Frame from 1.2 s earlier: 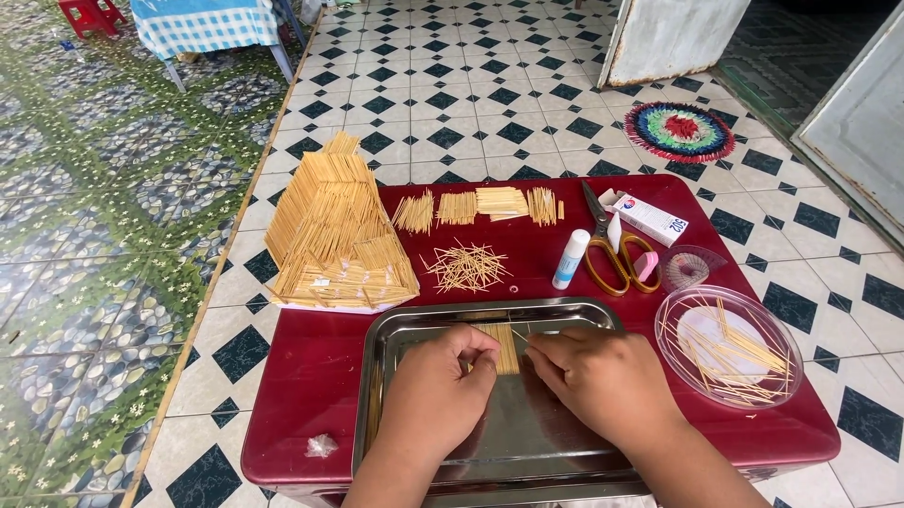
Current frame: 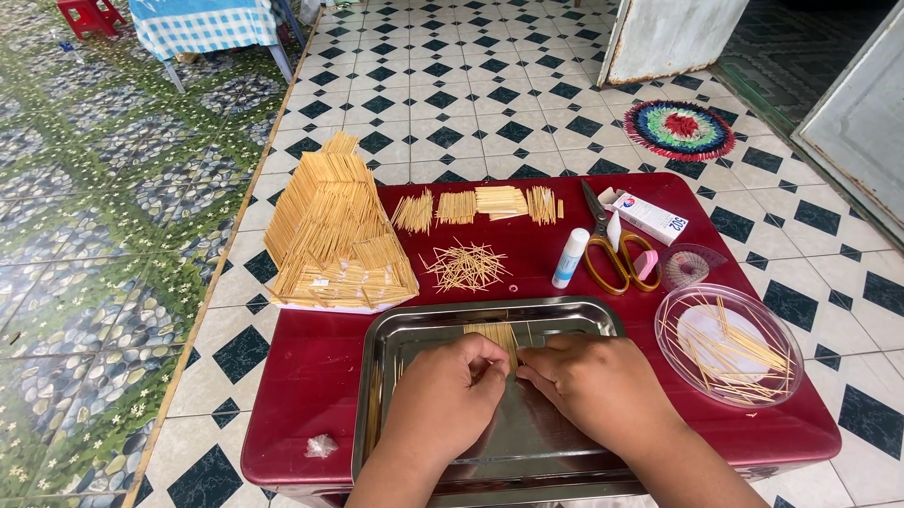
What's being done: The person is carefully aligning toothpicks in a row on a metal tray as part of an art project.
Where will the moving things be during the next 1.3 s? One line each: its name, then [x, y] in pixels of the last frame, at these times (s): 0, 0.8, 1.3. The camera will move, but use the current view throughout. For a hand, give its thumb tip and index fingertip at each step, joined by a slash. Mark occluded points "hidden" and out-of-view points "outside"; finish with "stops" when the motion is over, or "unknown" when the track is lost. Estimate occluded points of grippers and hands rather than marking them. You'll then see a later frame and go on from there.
left hand: [500, 368]/[508, 367] [506, 396]/[515, 343] [505, 397]/[513, 346]

